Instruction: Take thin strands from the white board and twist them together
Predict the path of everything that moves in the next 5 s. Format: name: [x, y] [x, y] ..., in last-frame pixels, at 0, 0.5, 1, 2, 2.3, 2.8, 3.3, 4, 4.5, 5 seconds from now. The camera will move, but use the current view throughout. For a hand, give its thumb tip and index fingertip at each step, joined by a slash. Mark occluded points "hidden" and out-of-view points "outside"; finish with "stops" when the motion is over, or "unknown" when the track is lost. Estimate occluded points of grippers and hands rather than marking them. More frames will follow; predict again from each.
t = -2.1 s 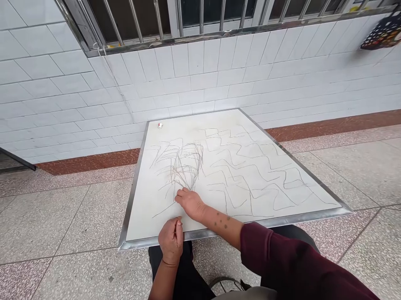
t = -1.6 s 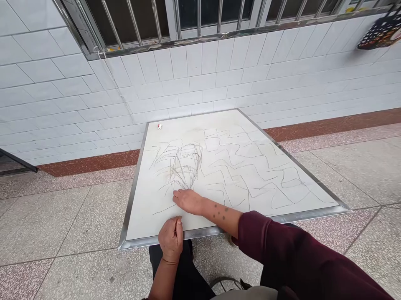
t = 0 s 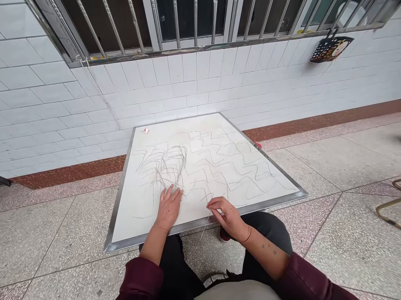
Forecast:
thin bent wire strand: [209, 213] [211, 217] [207, 224] [213, 246] [210, 250] [213, 227] [212, 243] [207, 238] [212, 244] [206, 259]
left hand: [179, 200]/[185, 192] [165, 202]/[169, 194] [189, 213]/[189, 203] [207, 239]/[205, 217] [202, 246]/[199, 216] [169, 238]/[165, 214] [200, 242]/[199, 227] [186, 244]/[170, 221] [204, 243]/[195, 219] [179, 238]/[176, 225]
right hand: [213, 209]/[209, 209] [213, 211]/[210, 213] [221, 214]/[213, 212] [213, 239]/[206, 242] [213, 242]/[204, 243] [221, 220]/[214, 222] [210, 235]/[205, 240] [207, 233]/[203, 237] [206, 237]/[202, 226] [203, 258]/[207, 256]

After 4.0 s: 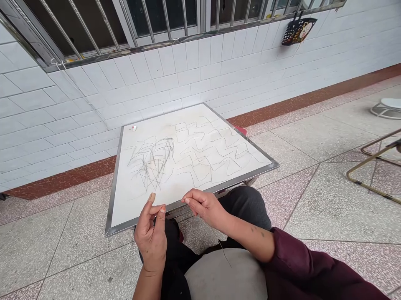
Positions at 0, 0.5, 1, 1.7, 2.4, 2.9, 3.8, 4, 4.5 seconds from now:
thin bent wire strand: [180, 201] [184, 204] [180, 215] [178, 219] [178, 220] [180, 220] [184, 220] stops
left hand: [166, 209]/[152, 195] [181, 208]/[175, 193] [160, 206]/[159, 198] [172, 209]/[168, 200] [174, 211]/[171, 201] [176, 211]/[170, 200] [184, 217]/[179, 202] stops
right hand: [184, 201]/[183, 205] [183, 202]/[180, 196] [181, 219]/[185, 218] [181, 224]/[184, 224] [182, 225]/[185, 227] [181, 224]/[184, 227] [193, 230]/[189, 234] [192, 230]/[192, 235] [191, 221]/[191, 225]

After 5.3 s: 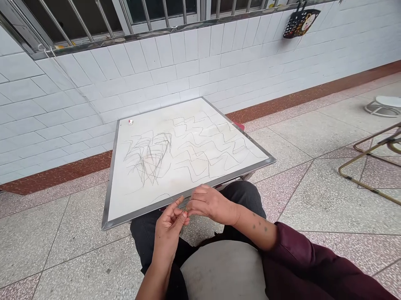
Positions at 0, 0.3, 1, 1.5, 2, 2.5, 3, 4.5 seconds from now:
thin bent wire strand: [187, 214] [186, 208] [188, 211] [189, 209] [191, 209] [192, 210] [199, 199] [193, 196]
left hand: [186, 211]/[182, 197] [179, 209]/[174, 197] [187, 212]/[180, 196] [186, 210]/[178, 196] [188, 211]/[182, 195] [189, 213]/[183, 195] [190, 213]/[181, 194] [180, 198]/[183, 189]
right hand: [187, 215]/[189, 211] [191, 202]/[189, 194] [190, 201]/[190, 208] [196, 196]/[192, 198] [199, 195]/[194, 197] [197, 194]/[196, 197] [210, 180]/[209, 183] [202, 197]/[200, 199]

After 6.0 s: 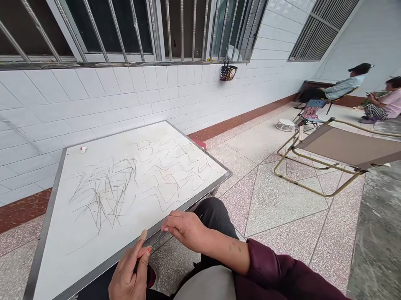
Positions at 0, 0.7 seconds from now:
thin bent wire strand: [157, 237] [152, 244]
left hand: [146, 251]/[142, 233] [140, 260]/[138, 244]

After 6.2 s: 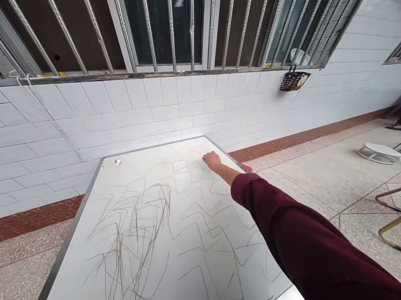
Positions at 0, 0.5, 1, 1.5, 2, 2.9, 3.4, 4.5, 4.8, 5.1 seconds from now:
thin bent wire strand: [200, 152] [200, 151] [221, 237] outside outside outside outside outside hidden hidden
right hand: [203, 162]/[204, 159] [204, 152]/[203, 153] [238, 238]/[226, 241] unknown

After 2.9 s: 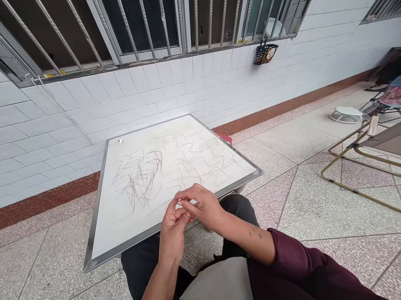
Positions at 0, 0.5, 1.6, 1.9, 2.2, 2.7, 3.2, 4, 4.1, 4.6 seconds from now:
thin bent wire strand: [179, 204] [178, 204] [182, 208] [183, 209] [183, 212] [181, 212] [182, 213] [187, 224] [189, 226] [190, 225]
left hand: [189, 209]/[183, 194] [165, 205]/[165, 195] [173, 219]/[170, 201] [173, 219]/[171, 203] [172, 223]/[170, 207] [164, 227]/[159, 212] [165, 216]/[165, 209] [182, 222]/[178, 211] [184, 223]/[180, 211] [190, 223]/[186, 208]
right hand: [181, 202]/[176, 200] [187, 203]/[183, 206] [190, 204]/[186, 207] [191, 205]/[187, 208] [193, 206]/[189, 210] [197, 203]/[194, 207] [197, 207]/[194, 205] [192, 228]/[190, 227] [192, 228]/[191, 227] [193, 224]/[195, 226]

